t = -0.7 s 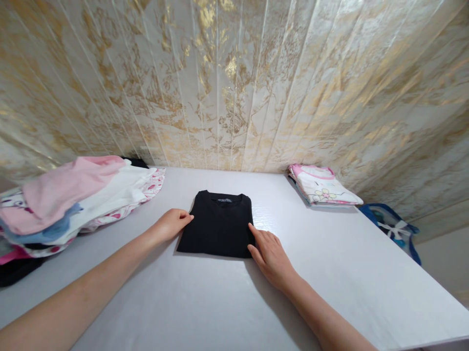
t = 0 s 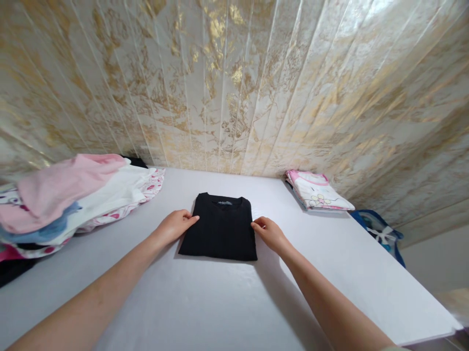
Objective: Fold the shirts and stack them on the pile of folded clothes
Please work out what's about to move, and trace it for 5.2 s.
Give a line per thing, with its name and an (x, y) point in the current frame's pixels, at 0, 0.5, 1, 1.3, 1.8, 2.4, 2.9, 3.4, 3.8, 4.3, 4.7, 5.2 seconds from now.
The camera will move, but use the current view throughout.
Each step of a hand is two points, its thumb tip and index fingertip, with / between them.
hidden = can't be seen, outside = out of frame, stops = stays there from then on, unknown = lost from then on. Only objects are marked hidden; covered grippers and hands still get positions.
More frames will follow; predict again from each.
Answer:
black folded T-shirt: (221, 227) (217, 226) (219, 228) (219, 229) (220, 228) (222, 229) (222, 229) (222, 229) (221, 232) (226, 240) (236, 250) (250, 233)
left hand: (200, 217)/(193, 223) (198, 218)/(191, 225) (198, 217)/(190, 224) (197, 218)/(191, 224) (196, 218)/(190, 224) (198, 220)/(191, 226) (198, 220)/(191, 226) (198, 219)/(192, 224) (203, 215)/(196, 220) (221, 220)/(217, 213) (237, 238)/(233, 220) (221, 224)/(220, 217)
right hand: (253, 223)/(253, 228) (243, 221)/(242, 220) (251, 221)/(251, 230) (254, 223)/(250, 223) (254, 222)/(255, 226) (250, 222)/(255, 226) (249, 219)/(254, 225) (245, 219)/(250, 208) (245, 217)/(246, 207) (240, 221)/(236, 224) (233, 223)/(234, 231) (254, 220)/(264, 222)

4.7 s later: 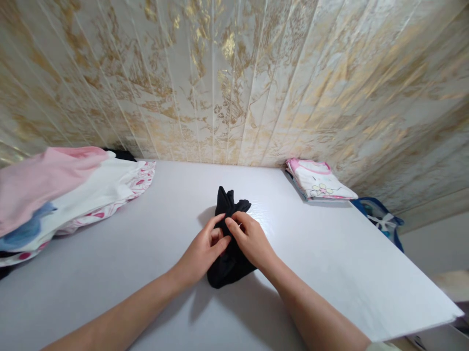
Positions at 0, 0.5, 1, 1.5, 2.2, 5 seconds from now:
black folded T-shirt: (230, 249) (244, 231) (336, 171) (334, 164) (319, 172) (328, 176)
left hand: (231, 236)/(227, 216) (214, 222)/(214, 213) (213, 221)/(211, 215) (213, 220)/(209, 217) (211, 224)/(209, 221) unknown
right hand: (227, 220)/(228, 228) (250, 215)/(260, 218) (341, 160)/(341, 159) (339, 154)/(337, 151) (321, 158)/(322, 162) (294, 157)/(292, 161)

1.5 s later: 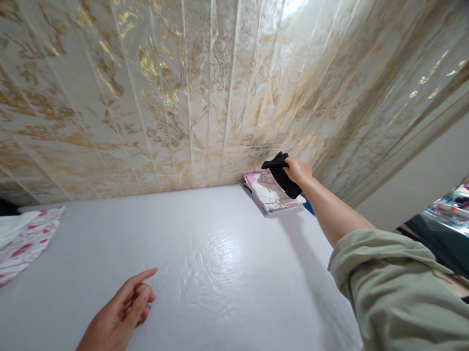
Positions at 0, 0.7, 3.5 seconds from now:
black folded T-shirt: (284, 176) (274, 185) (282, 188)
right hand: (285, 168)/(283, 165) (272, 173)/(274, 176) (250, 174)/(249, 177)

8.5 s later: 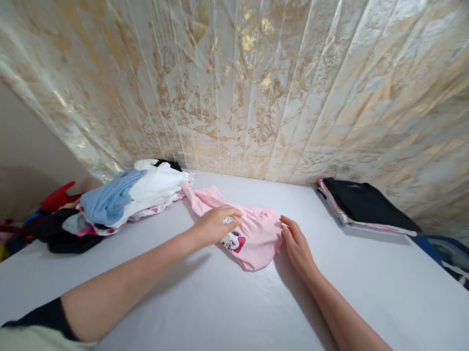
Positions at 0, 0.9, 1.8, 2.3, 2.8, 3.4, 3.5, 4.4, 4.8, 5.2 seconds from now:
pink T-shirt with cartoon print: (243, 232) (241, 230) (229, 205) (222, 137) (244, 251) (244, 251) (244, 251) (239, 263) (233, 264) (230, 259)
left hand: (242, 220)/(244, 219) (215, 216)/(221, 211) (183, 172)/(187, 172) (153, 85)/(163, 84) (235, 233)/(242, 235) (220, 260)/(224, 240) (212, 251)/(215, 236) (202, 212)/(204, 209) (213, 194)/(211, 196) (205, 185)/(208, 185)
right hand: (283, 226)/(279, 218) (283, 228)/(280, 220) (267, 182)/(266, 182) (317, 108)/(317, 109) (308, 226)/(303, 222) (266, 262)/(263, 241) (269, 267)/(264, 245) (296, 264)/(288, 266) (245, 207)/(247, 198) (239, 211)/(240, 200)

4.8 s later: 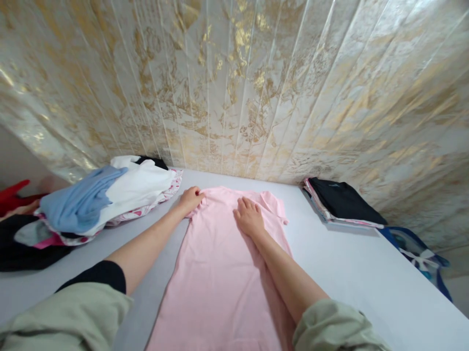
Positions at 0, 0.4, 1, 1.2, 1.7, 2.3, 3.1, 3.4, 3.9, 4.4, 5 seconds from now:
pink T-shirt with cartoon print: (226, 265) (223, 261) (238, 257) (238, 257) (239, 254) (230, 254) stops
left hand: (203, 193)/(201, 196) (195, 184)/(198, 185) (240, 197)/(242, 192) (241, 197)/(242, 188) (245, 201)/(246, 197) (227, 194)/(229, 187) (228, 195)/(223, 185) (234, 207)/(231, 195) (277, 254)/(278, 256) (293, 335)/(297, 287) (217, 240)/(216, 221)
right hand: (237, 207)/(238, 198) (231, 211)/(231, 200) (275, 197)/(273, 191) (276, 201)/(276, 199) (279, 195)/(277, 192) (249, 198)/(251, 190) (254, 206)/(261, 197) (256, 206)/(262, 197) (264, 209)/(262, 199) (266, 203)/(262, 200) (238, 208)/(235, 201)

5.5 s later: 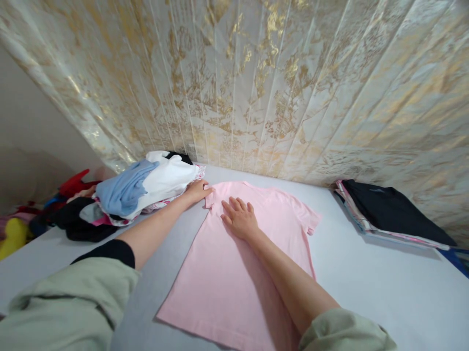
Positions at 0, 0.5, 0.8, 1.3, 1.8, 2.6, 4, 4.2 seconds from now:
left hand: (212, 190)/(209, 186) (207, 181)/(206, 183) unknown
right hand: (223, 215)/(223, 202) (221, 204)/(224, 200) (219, 207)/(223, 194) (216, 208)/(220, 195) (218, 207)/(220, 196) (232, 198)/(228, 197) (250, 212)/(246, 203) (264, 222)/(263, 209)

